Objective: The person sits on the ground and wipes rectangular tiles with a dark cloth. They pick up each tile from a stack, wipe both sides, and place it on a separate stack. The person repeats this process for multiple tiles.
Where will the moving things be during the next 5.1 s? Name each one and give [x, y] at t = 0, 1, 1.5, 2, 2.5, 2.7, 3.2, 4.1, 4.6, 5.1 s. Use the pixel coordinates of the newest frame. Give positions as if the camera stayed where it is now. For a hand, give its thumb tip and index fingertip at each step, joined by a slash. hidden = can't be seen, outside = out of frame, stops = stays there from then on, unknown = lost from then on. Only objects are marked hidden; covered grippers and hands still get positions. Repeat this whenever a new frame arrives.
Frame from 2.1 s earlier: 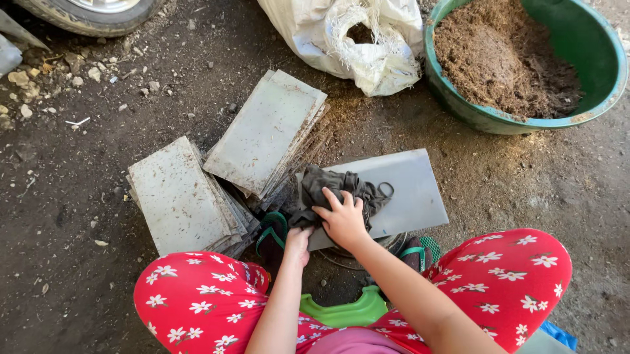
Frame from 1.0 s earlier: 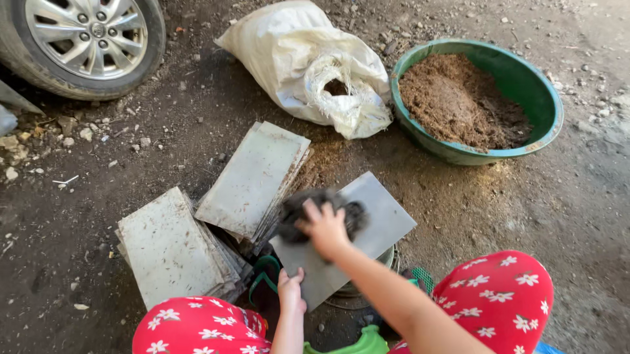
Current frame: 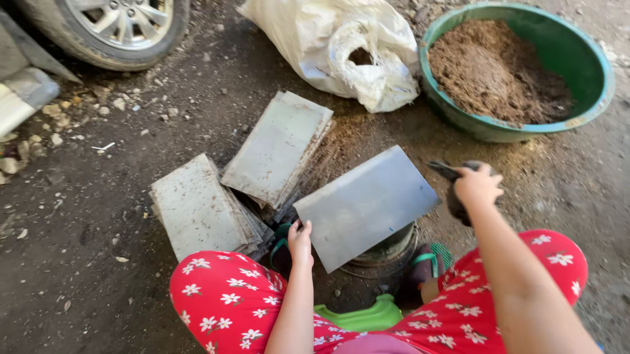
dark cloth: [461, 189] [443, 183] [381, 196] [361, 233] [442, 166] [399, 199] [393, 201] [381, 204] stops
gray rectangular tile: [366, 207] [347, 191] [313, 156] [346, 161] [329, 160] [339, 156] [443, 175] outside hidden hidden
left hand: [312, 219]/[309, 214] [288, 205]/[282, 200] [253, 212]/[251, 211] [292, 207]/[287, 204] [264, 214]/[256, 213] [275, 217]/[268, 214] [329, 219]/[320, 189] [261, 204]/[251, 194] [205, 173]/[207, 170] [275, 193]/[274, 199]
right hand: [457, 179]/[452, 169] [456, 160]/[455, 150] [380, 219]/[369, 202] [382, 206]/[366, 205] [452, 179]/[451, 162] [389, 212]/[388, 193] [465, 238]/[461, 223] outside [492, 225]/[504, 205] [367, 212]/[365, 201]

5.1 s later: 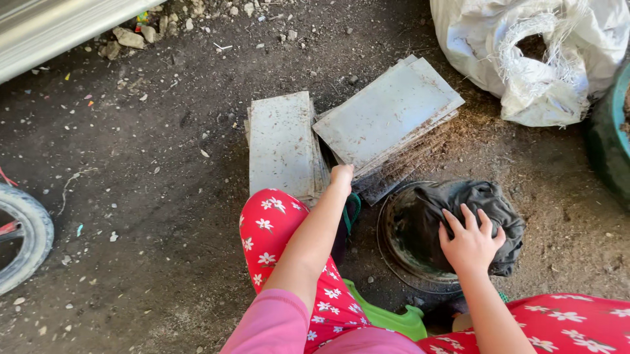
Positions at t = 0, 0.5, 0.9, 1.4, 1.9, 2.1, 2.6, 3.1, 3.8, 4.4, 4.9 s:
dark cloth: [465, 224] [467, 221] [463, 221] [443, 213] [461, 217] [562, 210] [404, 214] [546, 151] [528, 163] [512, 183] [422, 204]
gray rectangular tile: [387, 115] [384, 113] [383, 110] [400, 120] [432, 163] [432, 170] [447, 202] [438, 211] [434, 224] [503, 222] [471, 225]
left hand: [355, 159]/[351, 162] [356, 148]/[351, 150] [358, 140]/[349, 136] [365, 163]/[361, 151] [387, 213]/[384, 196] [389, 223]/[385, 205] [383, 243]/[388, 230] [378, 226]/[372, 216] [379, 232]/[375, 217] [383, 214]/[381, 203] [392, 227]/[379, 212]
right hand: [443, 224]/[447, 212] [441, 224]/[446, 210] [438, 225]/[456, 203] [457, 215]/[499, 204] [462, 227]/[474, 206] [565, 212]/[591, 198] [394, 243]/[386, 219] [538, 178]/[537, 154] [499, 182]/[498, 161] [496, 193]/[504, 173] [406, 224]/[398, 202]

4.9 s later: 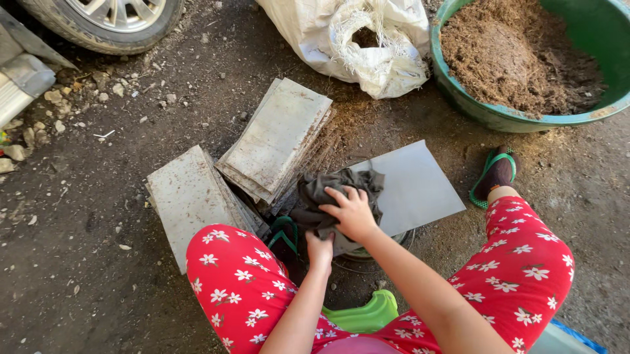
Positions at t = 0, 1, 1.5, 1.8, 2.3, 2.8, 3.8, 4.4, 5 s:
dark cloth: [337, 200] [458, 156] [437, 161] [399, 174] [369, 183] [331, 189] [326, 212] [410, 147] [374, 185]
gray rectangular tile: [389, 197] [371, 184] [374, 185] [381, 205] [372, 210] [389, 203] [355, 209] [358, 194] [366, 191]
left hand: [333, 229]/[317, 222] [360, 215]/[351, 220] [337, 211]/[311, 199] [382, 272]/[358, 271] [308, 177]/[285, 167] [333, 224]/[327, 216] [291, 221]/[293, 217] [300, 203]/[305, 202] [306, 205]/[312, 205]
right hand: [337, 222]/[320, 207] [469, 152]/[473, 136] [439, 161]/[440, 145] [405, 186]/[396, 165] [380, 194]/[363, 188] [340, 200]/[326, 187] [331, 235]/[316, 221] [416, 157]/[412, 134] [378, 207]/[368, 185]

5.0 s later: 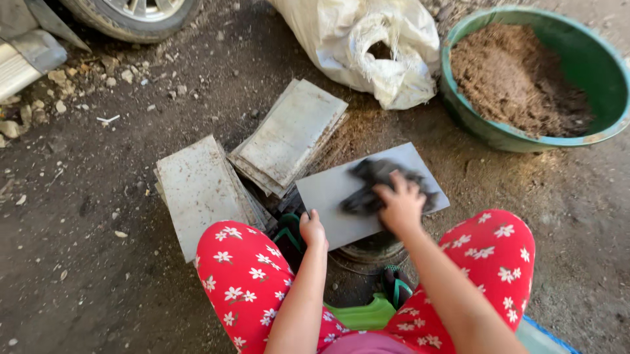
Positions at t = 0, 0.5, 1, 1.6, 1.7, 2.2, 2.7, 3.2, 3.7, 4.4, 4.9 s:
dark cloth: [386, 187] [405, 163] [390, 178] [384, 170] [385, 177] [385, 177] [343, 194] [432, 151] [343, 171] [371, 168] [421, 140]
gray rectangular tile: [372, 195] [368, 196] [361, 189] [357, 190] [351, 191] [365, 189] [367, 190] [367, 190] [374, 189] [371, 190] [361, 169]
left hand: [312, 205]/[317, 206] [313, 210]/[314, 211] [307, 197]/[311, 199] [305, 203]/[307, 203] [308, 204]/[310, 203] [302, 205]/[297, 206] [316, 217]/[308, 209] [313, 215]/[306, 213] [321, 216]/[320, 214] [314, 202]/[311, 200] [305, 191]/[312, 193]
right hand: [384, 211]/[375, 188] [391, 183]/[389, 161] [374, 198]/[371, 173] [366, 199]/[367, 169] [386, 180]/[390, 151] [437, 150]/[455, 123] [321, 216]/[314, 199] [427, 153]/[433, 132] [339, 187]/[331, 172] [388, 189]/[377, 175] [430, 143]/[426, 126]

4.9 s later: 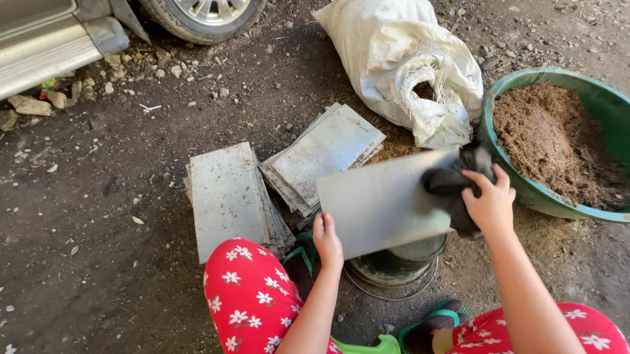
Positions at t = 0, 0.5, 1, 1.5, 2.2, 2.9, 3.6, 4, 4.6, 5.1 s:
dark cloth: [463, 187] [526, 171] [395, 167] [488, 198] [569, 139] [543, 125] [456, 232] [548, 183] [505, 210] [423, 196]
gray rectangular tile: [389, 203] [359, 188] [403, 211] [391, 205] [452, 170] [459, 188] [484, 184] [434, 158] [386, 194] [368, 193]
left hand: [328, 214]/[334, 216] [296, 211]/[301, 215] [331, 221]/[332, 219] [318, 212]/[322, 214] [350, 218]/[353, 218] [455, 148]/[468, 113] [462, 160]/[462, 148] [368, 147]/[361, 140] [316, 203]/[314, 193] [309, 201]/[310, 195]
right hand: [466, 190]/[464, 172] [531, 172]/[532, 155] [386, 198]/[375, 181] [508, 193]/[505, 180] [544, 151]/[547, 137] [503, 155]/[500, 145] [448, 206]/[463, 195] [516, 188]/[518, 174] [508, 194]/[511, 184] [418, 217]/[419, 201]

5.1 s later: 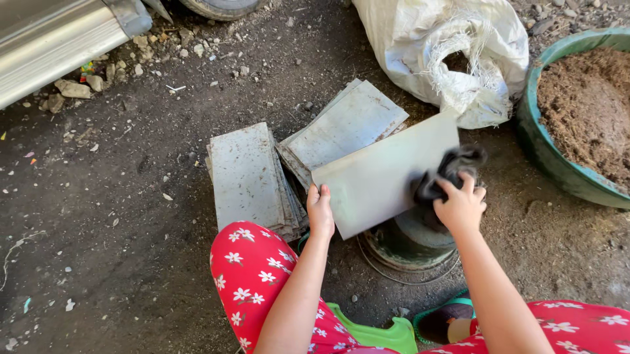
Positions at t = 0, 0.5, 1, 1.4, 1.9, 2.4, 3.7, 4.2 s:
dark cloth: [445, 180] [381, 210] [433, 182] [374, 202] [413, 217] [375, 213] [493, 217] [516, 205]
gray rectangular tile: [387, 175] [424, 211] [455, 221] [437, 228] [434, 227] [444, 229] [442, 214] [436, 217]
left hand: [326, 183]/[327, 176] [348, 205]/[356, 202] [340, 221]/[345, 218] [361, 220]/[360, 220] [362, 228]/[366, 225] [362, 229]/[367, 223] [384, 229]/[387, 231] [371, 226]/[374, 225]
right hand: [441, 201]/[442, 185] [396, 208]/[389, 196] [427, 188]/[427, 173] [375, 211]/[372, 198] [430, 207]/[428, 193] [366, 233]/[356, 215] [479, 218]/[482, 196] [500, 235]/[502, 211]

